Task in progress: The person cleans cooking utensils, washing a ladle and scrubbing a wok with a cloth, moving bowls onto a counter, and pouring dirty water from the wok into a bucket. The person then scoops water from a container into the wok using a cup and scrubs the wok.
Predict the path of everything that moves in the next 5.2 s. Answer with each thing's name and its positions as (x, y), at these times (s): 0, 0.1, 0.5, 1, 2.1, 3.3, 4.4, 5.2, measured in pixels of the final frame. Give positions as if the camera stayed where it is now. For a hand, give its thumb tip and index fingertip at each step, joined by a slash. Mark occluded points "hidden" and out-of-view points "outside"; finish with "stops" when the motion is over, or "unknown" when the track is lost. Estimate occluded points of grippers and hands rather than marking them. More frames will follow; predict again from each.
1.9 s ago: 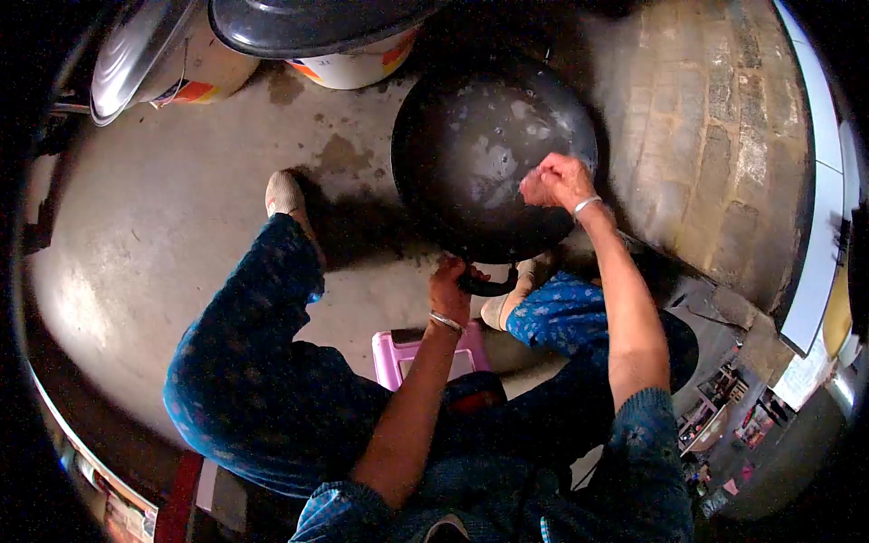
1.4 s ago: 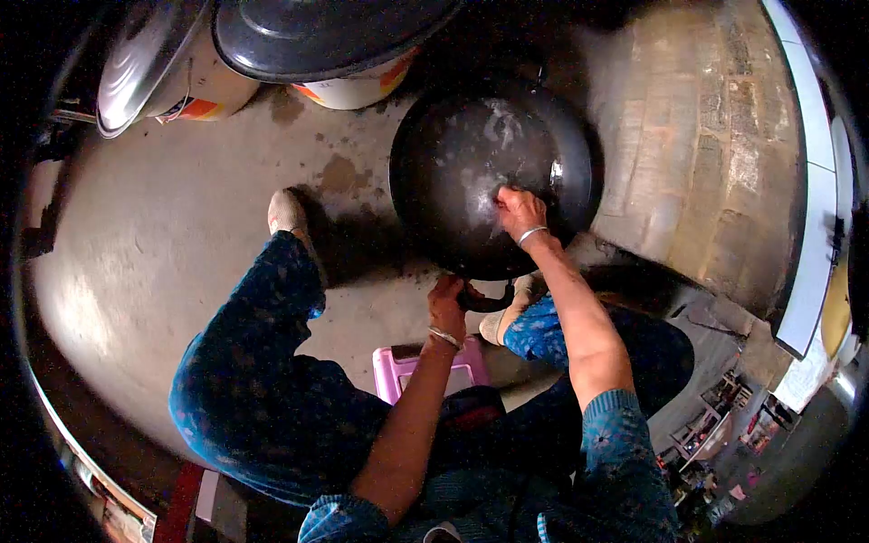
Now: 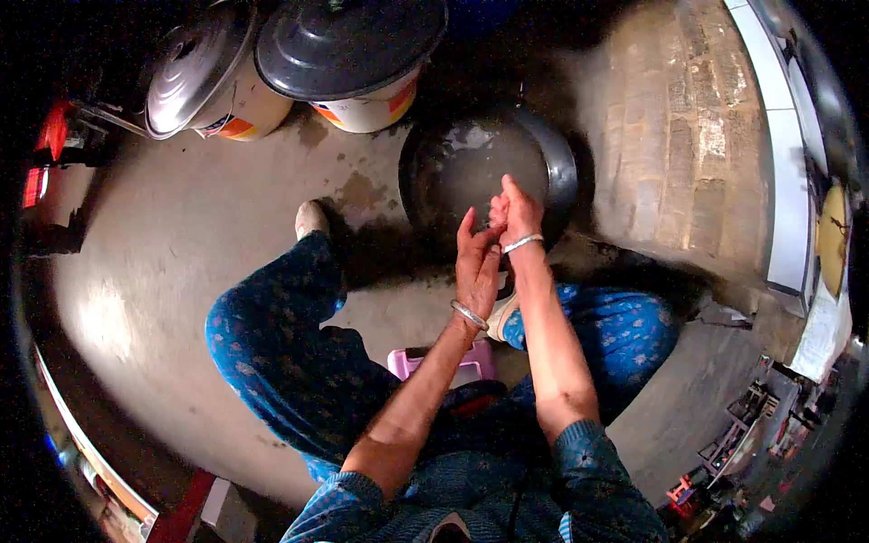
reddish scrubbing cloth: (498, 217) (506, 206) (519, 190) (542, 177) (473, 232) (477, 108) (520, 185) (433, 203)
left hand: (498, 252)/(497, 226) (486, 260)/(484, 240) (471, 286)/(464, 282) (479, 280)/(477, 279) (441, 244)/(440, 251) (423, 239)/(422, 249) stops
right hand: (507, 174)/(509, 198) (516, 162)/(520, 191) (532, 149)/(532, 176) (535, 173)/(538, 164) (478, 242)/(473, 229) (475, 108)/(483, 108) (522, 206)/(513, 185) (434, 220)/(434, 214)

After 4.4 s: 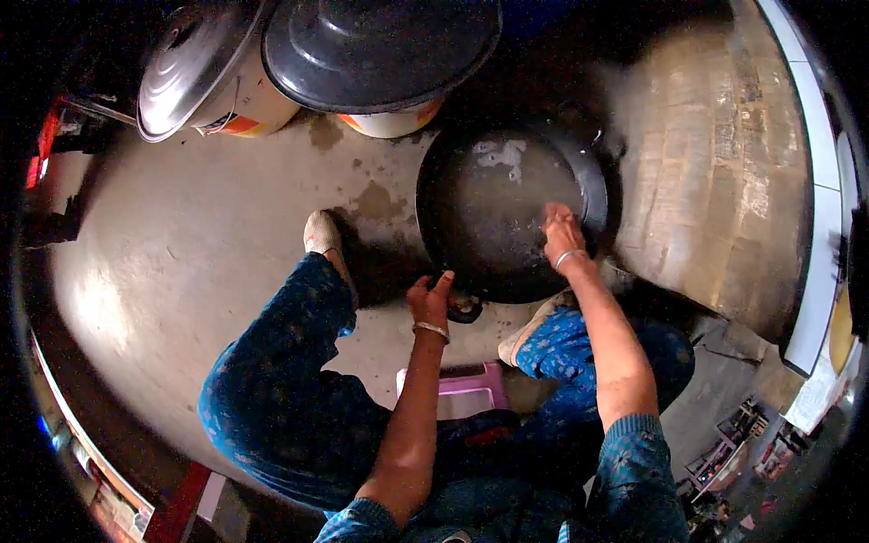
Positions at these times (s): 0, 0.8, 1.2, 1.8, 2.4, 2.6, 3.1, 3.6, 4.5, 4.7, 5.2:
reddish scrubbing cloth: (554, 216) (460, 230) (516, 269) (519, 155) (484, 261) (504, 263) (529, 249) (567, 144) (483, 271) (481, 259) (532, 132)
left hand: (451, 272)/(443, 279) (453, 272)/(444, 277) (454, 274)/(440, 274) (452, 272)/(446, 279) (453, 271)/(438, 277) (454, 279)/(441, 281) (444, 299)/(442, 300) (445, 286)/(447, 289) (442, 284)/(451, 288) (431, 283)/(439, 289) (432, 278)/(445, 288)
right hand: (554, 239)/(547, 215) (460, 249)/(461, 241) (531, 282)/(518, 275) (520, 176)/(513, 154) (489, 272)/(480, 261) (506, 272)/(502, 266) (533, 247)/(530, 245) (575, 154)/(570, 152) (487, 278)/(487, 273) (477, 253)/(483, 251) (545, 128)/(550, 126)

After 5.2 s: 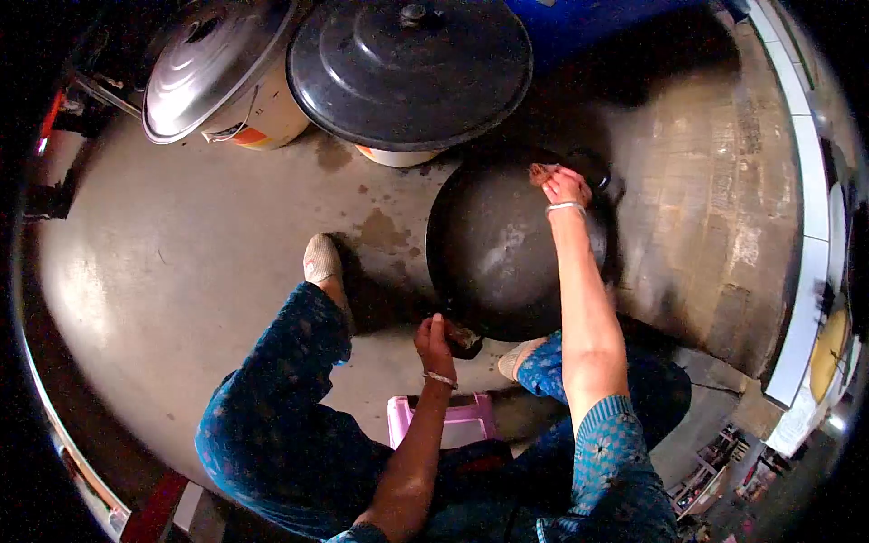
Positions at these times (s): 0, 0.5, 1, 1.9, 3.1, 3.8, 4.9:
reddish scrubbing cloth: (540, 174) (447, 264) (498, 310) (553, 285) (632, 236) (646, 269) (823, 366)
left hand: (438, 315)/(450, 325) (438, 316)/(449, 327) (447, 319)/(426, 319) (487, 402)/(479, 378) (473, 409)/(468, 386) (492, 408)/(494, 382) (482, 388)/(486, 361)
right hand: (554, 171)/(558, 170) (450, 275)/(449, 259) (492, 313)/(493, 305) (547, 276)/(548, 285) (642, 230)/(621, 255) (624, 297)/(638, 280) (828, 365)/(828, 354)

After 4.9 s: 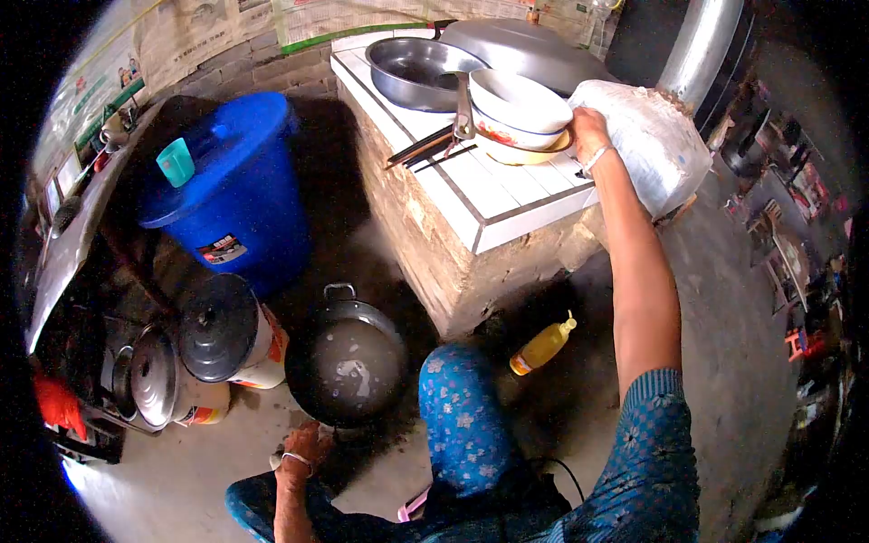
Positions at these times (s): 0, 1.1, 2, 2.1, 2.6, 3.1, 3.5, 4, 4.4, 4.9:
stack of white and yellow bowls: (520, 117) (520, 117) (520, 117) (520, 117) (520, 117) (513, 116) (508, 117) (525, 123) (534, 126) (563, 138)
left hand: (328, 438)/(321, 424) (336, 432)/(328, 424) (333, 435)/(326, 422) (330, 430)/(322, 419) (344, 412)/(340, 399) (442, 337)/(441, 320) (502, 247)/(498, 235) (473, 153)/(469, 165) (437, 105)/(423, 120) (431, 107)/(412, 118)
right hand: (574, 113)/(565, 112) (585, 176)/(583, 171) (384, 342)/(377, 341) (369, 349)/(359, 351) (507, 240)/(509, 238) (582, 116)/(558, 129) (562, 135)/(548, 136) (579, 149)/(559, 143) (587, 152)/(569, 146) (612, 166)/(593, 158)

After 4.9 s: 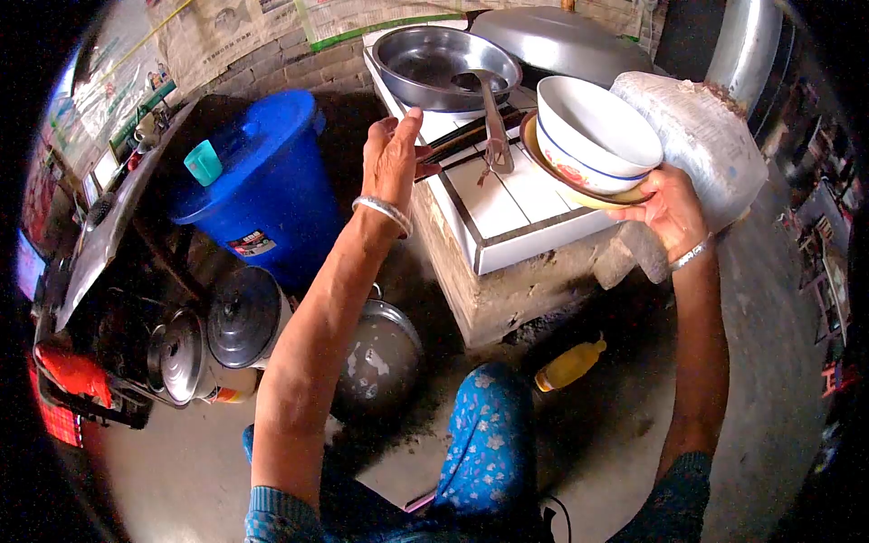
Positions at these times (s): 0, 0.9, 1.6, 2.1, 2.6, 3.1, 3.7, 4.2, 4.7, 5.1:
stack of white and yellow bowls: (593, 141) (427, 355) (304, 347) (279, 321) (280, 320) (285, 319) (290, 318) (290, 322) (300, 371) (396, 362)
left hand: (416, 113)/(408, 124) (342, 376)/(381, 363) (264, 374)/(258, 357) (246, 355)/(217, 338) (245, 350)/(216, 332) (250, 351)/(221, 333) (253, 348)/(226, 330) (256, 347)/(233, 330) (266, 389)/(264, 366) (330, 394)/(336, 357)
right hand: (645, 180)/(623, 167) (486, 379)/(470, 334) (304, 352)/(295, 323) (278, 324)/(268, 292) (279, 318)/(268, 288) (291, 321)/(276, 287) (300, 320)/(283, 285) (299, 319)/(287, 288) (320, 374)/(328, 345) (444, 424)/(435, 347)

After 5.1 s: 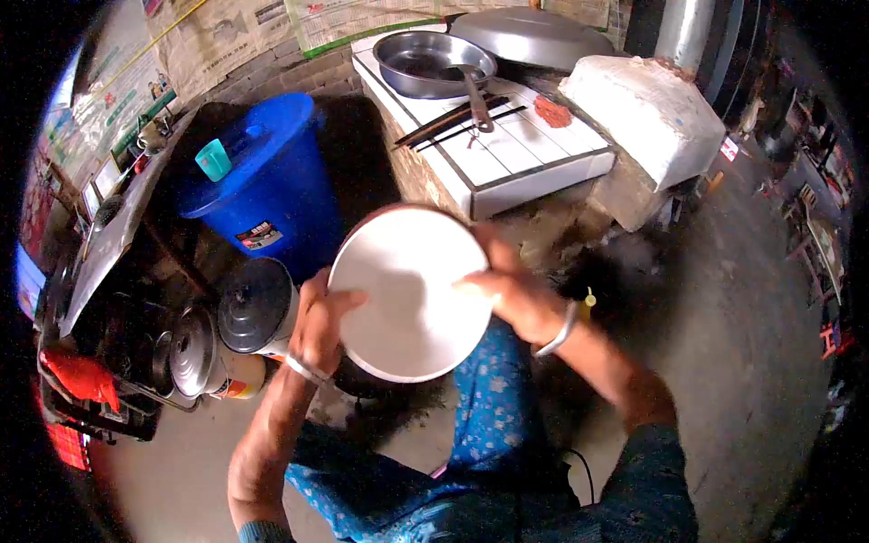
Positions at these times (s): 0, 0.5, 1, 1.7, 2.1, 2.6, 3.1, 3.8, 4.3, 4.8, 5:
stack of white and yellow bowls: (410, 292) (578, 149) (564, 118) (554, 96) (556, 101) (556, 101) (556, 101) (556, 101) (556, 101) (556, 101) hidden
left hand: (361, 295)/(364, 274) (547, 125)/(536, 132) (556, 90)/(545, 97) (541, 97)/(533, 100) (354, 195)/(367, 202) (311, 312)/(320, 311) (296, 357)/(306, 357) (314, 399)/(310, 395) (311, 405)/(305, 398) (306, 401)/(302, 396) (290, 399)/(286, 395)
right hand: (461, 286)/(448, 239) (641, 131)/(617, 132) (612, 106)/(595, 113) (595, 80)/(594, 102) (571, 151)/(576, 144) (514, 133)/(532, 110) (401, 225)/(400, 210) (383, 283)/(386, 280) (388, 291)/(390, 291) (371, 304)/(371, 303) (373, 334)/(375, 333)

